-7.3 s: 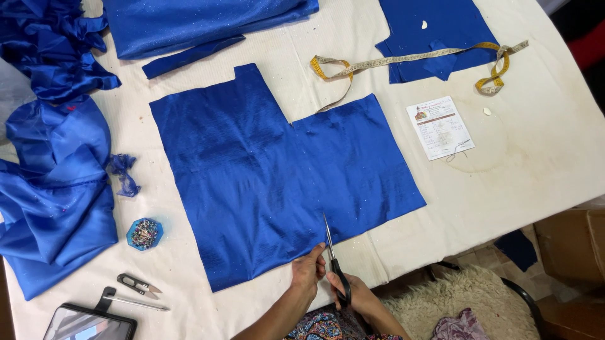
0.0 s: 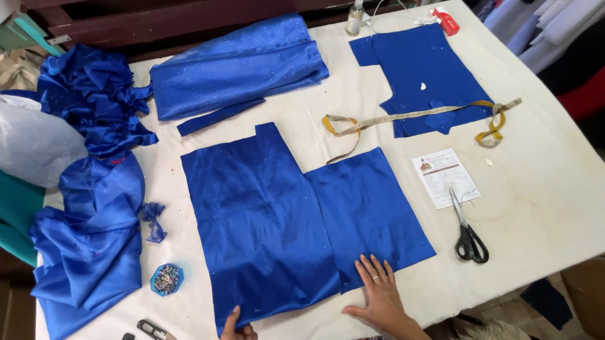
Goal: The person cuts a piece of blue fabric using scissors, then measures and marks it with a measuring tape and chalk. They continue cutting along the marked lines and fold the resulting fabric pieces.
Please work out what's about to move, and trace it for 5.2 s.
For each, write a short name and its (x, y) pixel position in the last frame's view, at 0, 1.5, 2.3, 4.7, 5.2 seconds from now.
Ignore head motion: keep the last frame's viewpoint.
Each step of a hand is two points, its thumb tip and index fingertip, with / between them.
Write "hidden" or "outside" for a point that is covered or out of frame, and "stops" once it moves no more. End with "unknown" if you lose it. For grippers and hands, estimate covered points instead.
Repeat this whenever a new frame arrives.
large blue fabric piece with flap: hidden (115, 156) (130, 153) (113, 137) (80, 136)
small blue fabric piece with curved edge: (369, 215) (364, 211) (340, 248) (345, 198) (345, 198)
right hand: (342, 310)/(356, 262) (366, 268)/(359, 257) (392, 208)/(384, 206) unknown

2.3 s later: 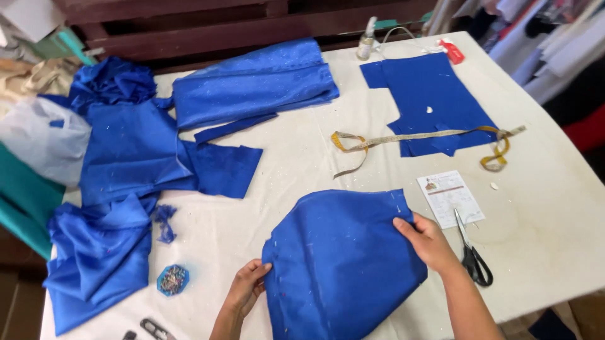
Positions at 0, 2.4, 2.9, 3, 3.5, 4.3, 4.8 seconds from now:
large blue fabric piece with flap: (151, 156) (110, 128) (63, 102) (123, 130) (306, 239) (292, 153) (291, 184)
small blue fabric piece with curved edge: (342, 263) (349, 214) (349, 214) (354, 214) (411, 216) stops
left hand: (270, 264)/(265, 269) (121, 138)/(127, 155) (105, 129)/(119, 141) (180, 172)/(191, 181) (289, 294)/(282, 279) (214, 128)/(213, 127) (238, 239)/(241, 240)

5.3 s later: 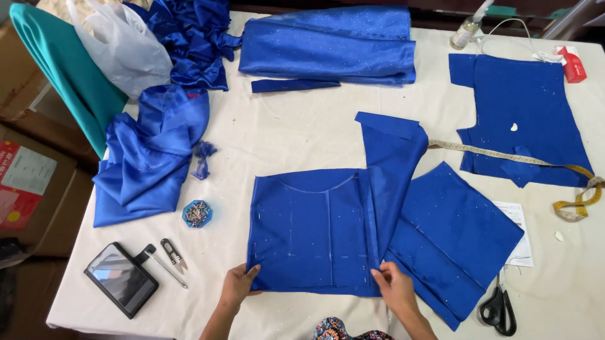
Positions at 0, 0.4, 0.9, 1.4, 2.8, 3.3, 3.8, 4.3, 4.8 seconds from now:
large blue fabric piece with flap: (326, 225) (322, 224) (323, 223) (381, 190) stops
small blue fabric piece with curved edge: (450, 242) (452, 241) (456, 240) (485, 269) (283, 235) (285, 252) (288, 238) (290, 226) (293, 227)
left hand: (258, 264)/(261, 265) (253, 261)/(254, 261) (250, 258)/(253, 262) (255, 265)/(242, 255) (249, 261)/(247, 257) (239, 264)/(234, 266) (243, 252)/(239, 251) (249, 240)/(241, 236) (246, 252)/(237, 238)
right hand: (375, 271)/(381, 273) (468, 279)/(493, 287) (482, 264)/(487, 265) (525, 228)/(524, 199) (343, 226)/(354, 227) (338, 271)/(354, 281) (345, 252)/(354, 260) (346, 238)/(355, 239) (353, 248)/(359, 249)

